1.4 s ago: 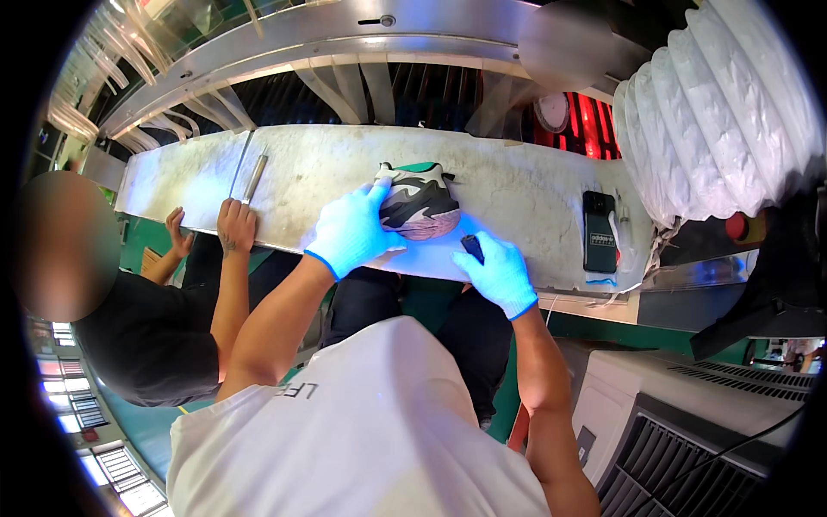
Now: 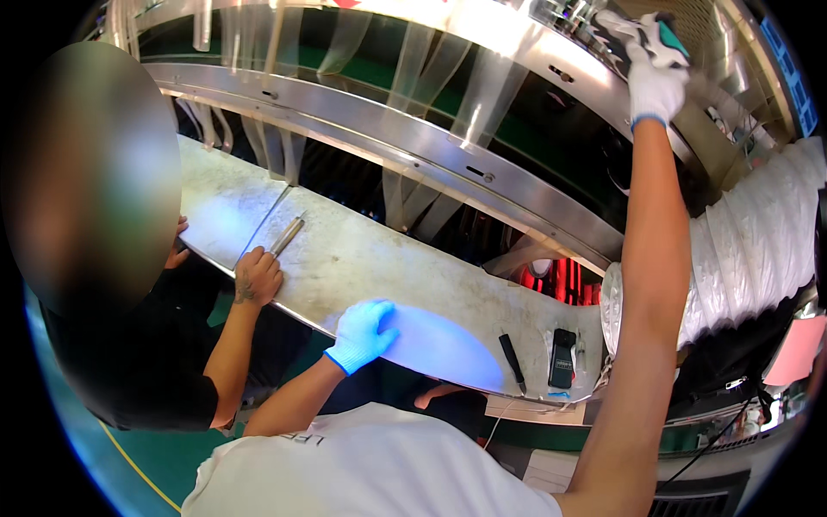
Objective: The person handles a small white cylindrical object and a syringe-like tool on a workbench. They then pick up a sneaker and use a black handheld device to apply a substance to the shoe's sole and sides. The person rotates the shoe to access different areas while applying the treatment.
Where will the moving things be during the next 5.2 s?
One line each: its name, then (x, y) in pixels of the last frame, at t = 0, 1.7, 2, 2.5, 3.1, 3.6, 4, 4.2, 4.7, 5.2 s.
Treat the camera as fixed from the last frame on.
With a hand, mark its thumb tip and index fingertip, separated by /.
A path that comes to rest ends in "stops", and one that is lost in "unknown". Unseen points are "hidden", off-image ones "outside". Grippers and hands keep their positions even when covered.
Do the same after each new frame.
left hand: (394, 330)/(388, 306) (392, 326)/(387, 310) (386, 326)/(382, 310) (385, 330)/(383, 309) (391, 332)/(386, 311) (388, 328)/(383, 311) (392, 332)/(385, 314) (395, 334)/(387, 320) (394, 333)/(387, 322) (385, 331)/(379, 315)
right hand: (625, 41)/(663, 60) (423, 213)/(429, 202) (448, 229)/(460, 213) (586, 275)/(598, 277) (581, 263)/(588, 264) (553, 241)/(553, 240) (579, 222)/(588, 218) (631, 186)/(637, 192) (549, 134)/(551, 129) (551, 208)/(557, 193)

